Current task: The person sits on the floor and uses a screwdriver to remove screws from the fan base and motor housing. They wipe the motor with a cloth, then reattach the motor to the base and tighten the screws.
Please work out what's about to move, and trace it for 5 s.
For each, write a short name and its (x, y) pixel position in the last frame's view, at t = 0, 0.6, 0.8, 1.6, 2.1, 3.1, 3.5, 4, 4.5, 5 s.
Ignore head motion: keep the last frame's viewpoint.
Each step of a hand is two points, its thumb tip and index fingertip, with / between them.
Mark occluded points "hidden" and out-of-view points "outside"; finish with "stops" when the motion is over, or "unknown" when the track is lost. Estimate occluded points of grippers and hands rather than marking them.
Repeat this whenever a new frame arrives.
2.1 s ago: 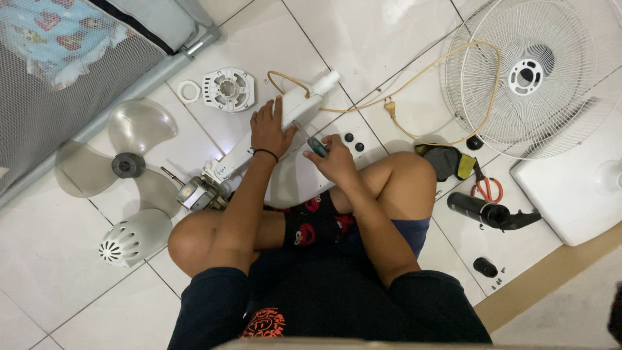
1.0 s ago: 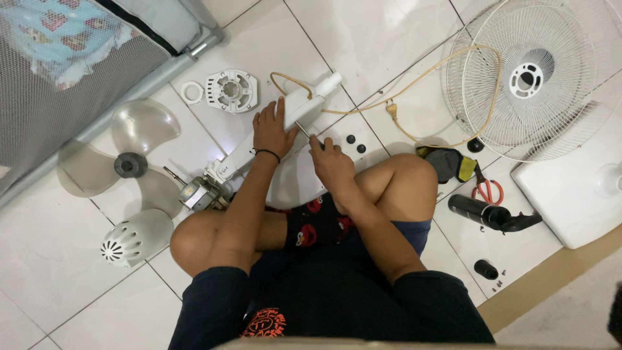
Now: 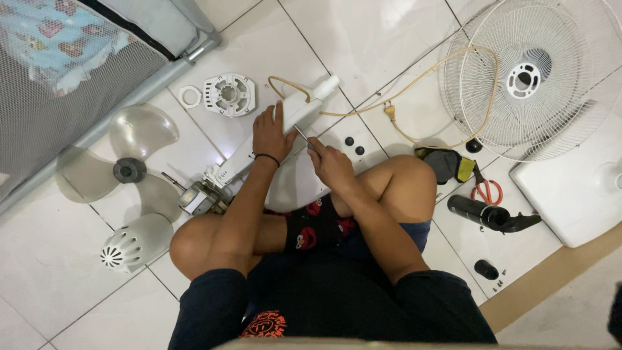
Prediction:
green-handled screwdriver: (310, 144) (351, 165) (354, 163) (342, 165) (359, 162) (334, 197) (337, 199) (340, 192) (342, 177) (322, 160)
white flat slotted motor cover: (229, 95) (229, 95) (233, 92) (219, 121) (207, 125) stops
small screw: hidden (258, 72) (258, 72) (258, 72) (285, 111) (328, 176) (332, 178) (335, 172) (357, 163) (325, 141)
left hand: (297, 133)/(278, 103) (265, 113)/(252, 89) (246, 105)/(232, 86) (226, 121)/(210, 110) (252, 81)/(253, 82) (296, 172)/(300, 166) (299, 174)/(301, 164) (304, 171)/(301, 156) (287, 157)/(274, 113) (282, 151)/(265, 106)
right hand: (311, 153)/(311, 138) (354, 175)/(355, 161) (358, 176)/(360, 162) (344, 177)/(345, 162) (360, 177)/(364, 162) (343, 211)/(340, 191) (344, 211)/(343, 191) (344, 205)/(345, 183) (346, 190)/(350, 173) (325, 172)/(328, 156)

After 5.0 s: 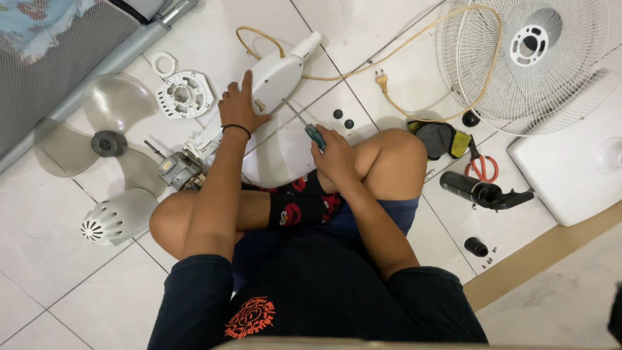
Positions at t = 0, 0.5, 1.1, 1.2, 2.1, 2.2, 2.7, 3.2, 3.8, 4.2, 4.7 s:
green-handled screwdriver: (310, 129) (303, 125) (300, 120) (299, 121) (306, 118) stops
right hand: (314, 143)/(317, 126) (307, 137)/(310, 121) (302, 134)/(307, 118) (301, 135)/(307, 119) (308, 130)/(322, 126) (310, 122)/(320, 129) (308, 122)/(319, 129) (305, 132)/(324, 126) (307, 120)/(317, 130) (306, 119)/(317, 128) (304, 124)/(320, 125)

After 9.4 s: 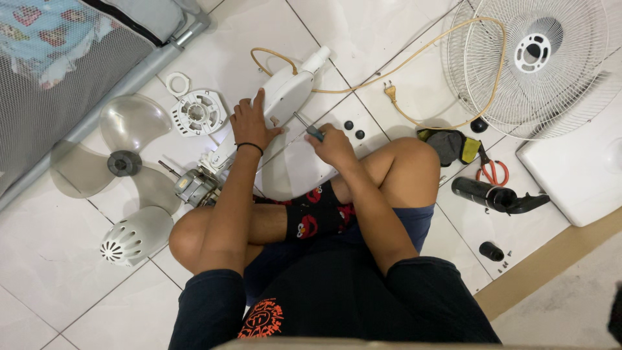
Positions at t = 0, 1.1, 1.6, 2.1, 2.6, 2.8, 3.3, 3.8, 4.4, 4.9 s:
green-handled screwdriver: (311, 129) (310, 129) (311, 129) (310, 125) (310, 126) (311, 128) (311, 125) (311, 125) (313, 142) (316, 151)
white fan stand with motor and cord: (256, 121) (256, 121) (255, 121) (256, 120) (256, 121) (256, 120) (256, 120) (256, 121) (256, 124) (258, 135)
left hand: (282, 134)/(259, 90) (282, 135)/(259, 90) (282, 135)/(259, 91) (283, 135)/(260, 90) (283, 136)/(259, 91) (283, 136)/(259, 91) (284, 136)/(259, 91) (283, 136)/(259, 91) (282, 136)/(258, 91) (263, 151)/(228, 119)
right hand: (307, 138)/(321, 137) (310, 139)/(320, 126) (312, 133)/(309, 125) (310, 136)/(311, 121) (308, 135)/(311, 123) (309, 134)/(311, 123) (314, 137)/(312, 122) (312, 137)/(312, 121) (318, 151)/(322, 139) (331, 153)/(324, 144)

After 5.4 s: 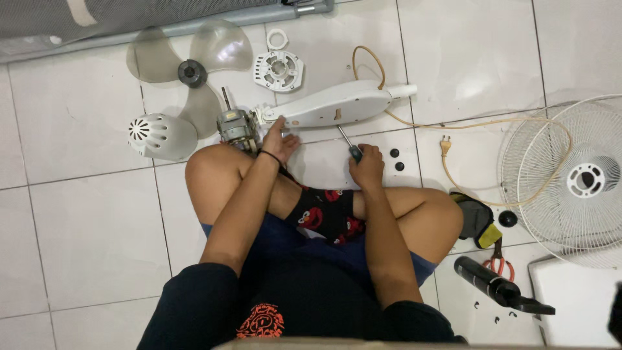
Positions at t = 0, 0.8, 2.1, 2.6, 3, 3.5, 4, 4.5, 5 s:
green-handled screwdriver: (353, 149) (397, 153) stops
white fan stand with motor and cord: (306, 111) (329, 95) (266, 62) (277, 14) outside outside outside (346, 6) (352, 4)
yellow and gray cloth: (476, 220) (490, 211) (334, 162) (350, 78) (338, 74) (375, 41) (405, 90) (402, 91) (414, 80)
left hand: (278, 117)/(283, 125) (295, 88)/(285, 66) (293, 77)/(285, 55) (321, 65)/(313, 37) (341, 48)/(329, 17) (341, 46)/(339, 21) (361, 66)/(364, 24) (366, 64)/(369, 22) (372, 60)/(374, 32)
right hand: (351, 157)/(360, 145) (477, 206)/(517, 217) (347, 146)/(345, 156) (326, 81)/(339, 52) (317, 59)/(331, 37) (365, 55)/(368, 27) (372, 69)/(401, 45) (397, 61)/(411, 48) (403, 70)/(412, 50)

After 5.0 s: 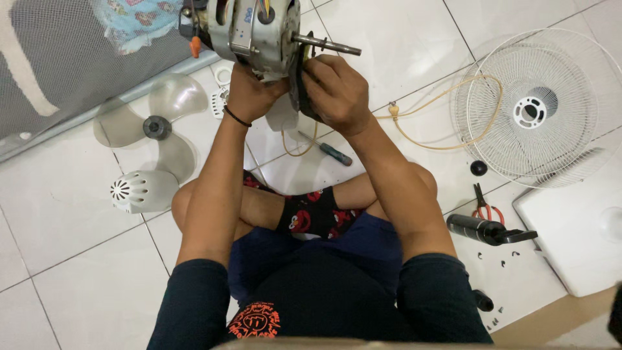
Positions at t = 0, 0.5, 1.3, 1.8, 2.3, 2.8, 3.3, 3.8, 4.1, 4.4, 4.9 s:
white fan stand with motor and cord: (255, 47) (260, 44) (251, 45) (236, 52) (225, 52) (227, 51) (233, 55) (225, 49) (223, 55) (238, 58) (220, 53)
yellow and gray cloth: (304, 86) (303, 79) (299, 98) (269, 92) (293, 113) (261, 89) (277, 107) (268, 96) (272, 119) (285, 120) (276, 56)
left hand: (289, 84)/(283, 63) (279, 80)/(276, 63) (281, 74)/(260, 51) (271, 95)/(259, 71) (265, 88)/(247, 65) (272, 92)/(253, 73) (272, 98)/(265, 80) (270, 90)/(252, 67) (267, 93)/(250, 71) (279, 89)/(264, 83) (268, 85)/(249, 60)
right hand: (304, 82)/(301, 65) (307, 80)/(301, 59) (306, 99)/(297, 76) (268, 96)/(264, 80) (275, 72)/(268, 56) (271, 98)/(263, 86) (270, 97)/(269, 91) (259, 97)/(258, 83) (259, 95)/(256, 78) (312, 84)/(312, 66) (269, 80)/(261, 60)

